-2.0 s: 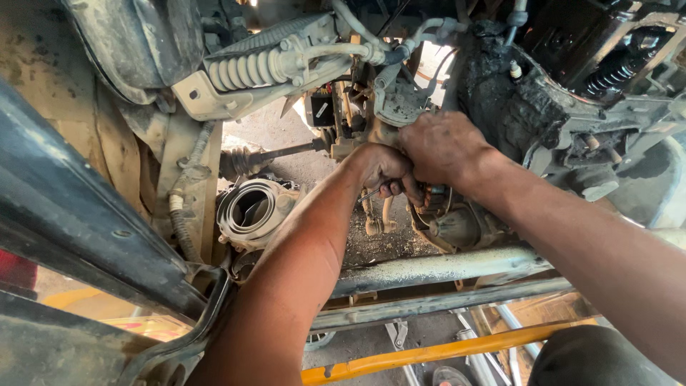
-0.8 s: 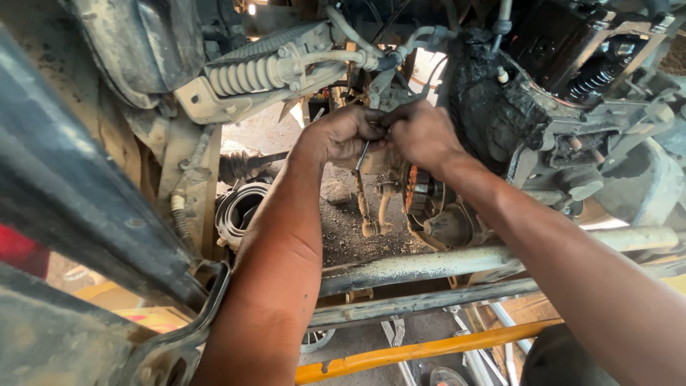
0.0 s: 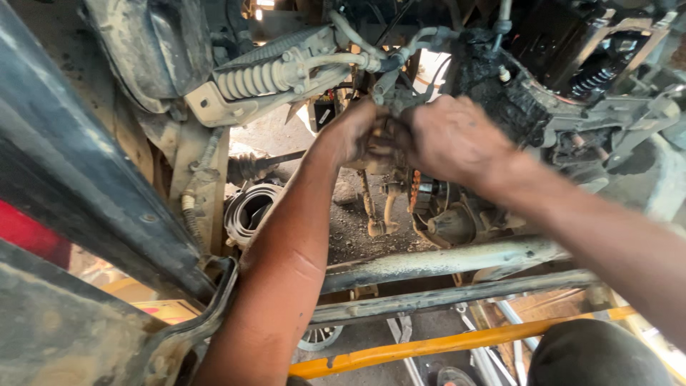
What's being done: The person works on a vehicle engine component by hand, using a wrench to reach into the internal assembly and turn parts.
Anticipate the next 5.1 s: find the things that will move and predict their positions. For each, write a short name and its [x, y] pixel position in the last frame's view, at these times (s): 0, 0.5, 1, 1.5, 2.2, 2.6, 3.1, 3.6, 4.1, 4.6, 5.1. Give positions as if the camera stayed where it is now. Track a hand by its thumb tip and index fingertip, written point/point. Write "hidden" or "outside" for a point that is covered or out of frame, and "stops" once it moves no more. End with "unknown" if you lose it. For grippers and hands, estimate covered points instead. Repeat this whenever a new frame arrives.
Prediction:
metal wrench: hidden hidden [466, 94] [471, 88] [460, 82] [471, 81] [464, 83] [464, 83] [466, 93] [468, 86] [427, 119]
left hand: [384, 109]/[399, 124] [426, 161]/[425, 182] [425, 157]/[428, 178] [434, 172]/[437, 182] [426, 187]/[425, 188] [438, 189]/[433, 171] [431, 184]/[436, 173] [434, 187]/[438, 181] [429, 196]/[434, 187] [392, 163]/[398, 167] [390, 140]/[402, 141]
right hand: [416, 131]/[433, 144] [426, 148]/[450, 144] [438, 146]/[475, 149] [433, 145]/[470, 141] [424, 141]/[447, 131] [426, 137]/[439, 126] [422, 137]/[439, 130] [418, 139]/[440, 134] [429, 142]/[451, 139] [430, 141]/[452, 138] [405, 143]/[428, 141]

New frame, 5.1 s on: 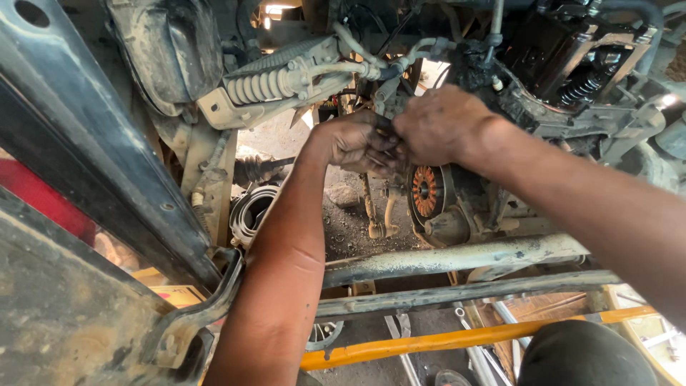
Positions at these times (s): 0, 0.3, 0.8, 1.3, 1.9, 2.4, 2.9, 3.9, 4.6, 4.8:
metal wrench: [425, 122] [408, 136] [386, 154] [387, 159] [399, 100] [405, 93] [406, 93] [400, 94] stops
left hand: [391, 143]/[403, 144] [375, 116]/[380, 126] [374, 157]/[375, 137] [373, 155]/[371, 140] [383, 167]/[381, 165] [410, 177]/[405, 184] [414, 182]/[404, 189] [406, 187]/[416, 168] [402, 188]/[397, 152] [410, 186]/[399, 147]
right hand: [405, 145]/[427, 144] [374, 140]/[380, 164] [390, 137]/[375, 146] [383, 144]/[371, 146] [414, 115]/[396, 119] [402, 114]/[392, 123] [395, 118]/[386, 126] [391, 119]/[387, 126] stops

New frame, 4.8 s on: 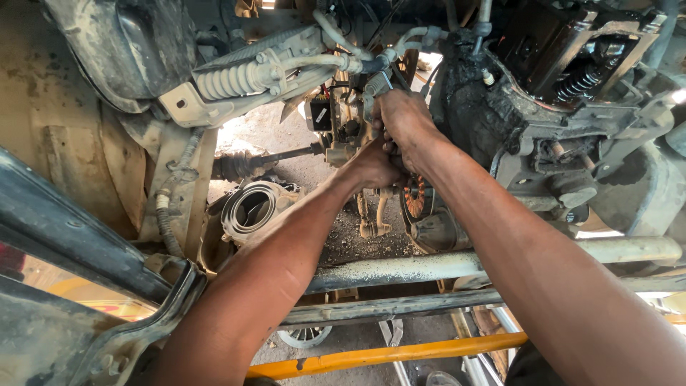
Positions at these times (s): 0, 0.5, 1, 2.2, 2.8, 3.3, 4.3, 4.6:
metal wrench: [388, 84] [387, 83] [386, 84] [386, 83] [385, 87] [383, 91] [380, 98] [373, 104]
left hand: [405, 182]/[394, 140] [404, 176]/[406, 178] [402, 177]/[402, 178] [419, 181]/[413, 161] [418, 180]/[409, 181] [392, 149]/[394, 149] [391, 199]/[390, 176] [385, 205]/[394, 177]
right hand: [378, 109]/[378, 121] [378, 109]/[378, 120] [376, 109]/[378, 119] [375, 109]/[375, 120] [372, 109]/[375, 121] [383, 105]/[394, 120] [383, 111]/[388, 137] [373, 110]/[384, 132]

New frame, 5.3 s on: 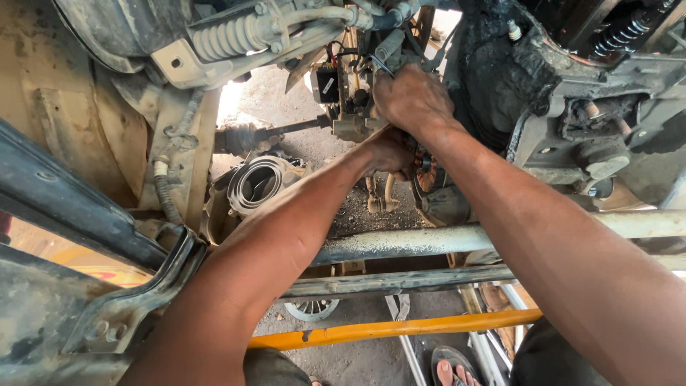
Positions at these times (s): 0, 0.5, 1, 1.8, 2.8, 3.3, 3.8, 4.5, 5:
left hand: [410, 173]/[416, 156] [409, 171]/[407, 168] [416, 170]/[415, 166] [413, 179]/[414, 155] [417, 182]/[419, 159] [418, 173]/[409, 176] [417, 173]/[415, 174] [404, 135]/[407, 149] [380, 130]/[381, 127]
right hand: [386, 84]/[393, 109] [381, 85]/[390, 112] [380, 85]/[391, 112] [380, 90]/[390, 114] [374, 86]/[389, 113] [372, 84]/[388, 106] [375, 84]/[390, 109] [384, 73]/[385, 99] [372, 94]/[388, 120]

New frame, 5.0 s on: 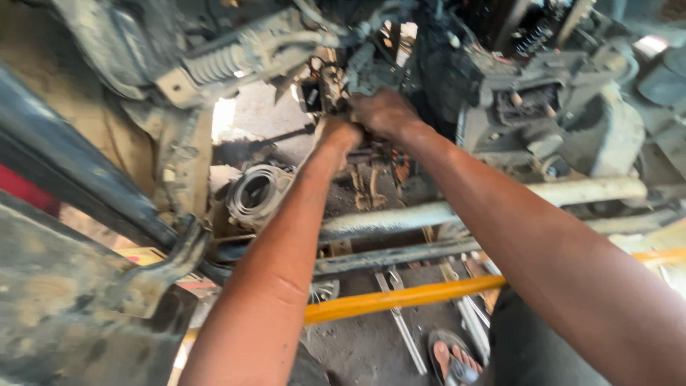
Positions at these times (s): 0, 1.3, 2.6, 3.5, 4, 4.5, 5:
left hand: [361, 129]/[362, 127] [393, 150]/[391, 151] [398, 163]/[395, 173] [398, 159]/[399, 164] [399, 172]/[395, 161] [398, 167]/[397, 156] [344, 130]/[349, 127]
right hand: [348, 97]/[365, 119] [360, 91]/[372, 101] [355, 98]/[367, 107] [355, 99]/[366, 115] [360, 96]/[365, 114] [359, 97]/[369, 105] [369, 121]/[376, 125]

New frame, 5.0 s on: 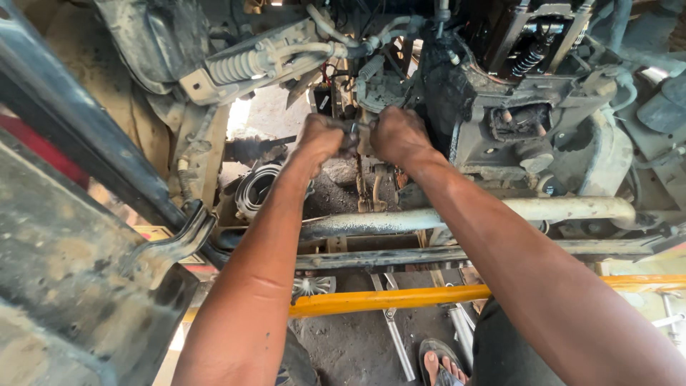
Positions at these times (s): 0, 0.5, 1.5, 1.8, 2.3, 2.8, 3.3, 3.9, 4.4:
metal wrench: [353, 130] [356, 139] [361, 157] [361, 156] [337, 135] [310, 113] [322, 103] [316, 105] [310, 99]
left hand: [351, 137]/[356, 135] [344, 141]/[353, 145] [353, 171]/[358, 162] [352, 171]/[358, 164] [344, 169]/[350, 153] [312, 124]/[315, 120] [313, 122]/[320, 118] [314, 126]/[323, 122] [314, 132]/[327, 124]
right hand: [375, 130]/[381, 135] [386, 150]/[382, 145] [387, 162]/[376, 161] [386, 161]/[376, 164] [368, 185]/[379, 173] [355, 164]/[359, 161] [365, 175]/[362, 165] [346, 187]/[344, 179] [347, 179]/[351, 178]

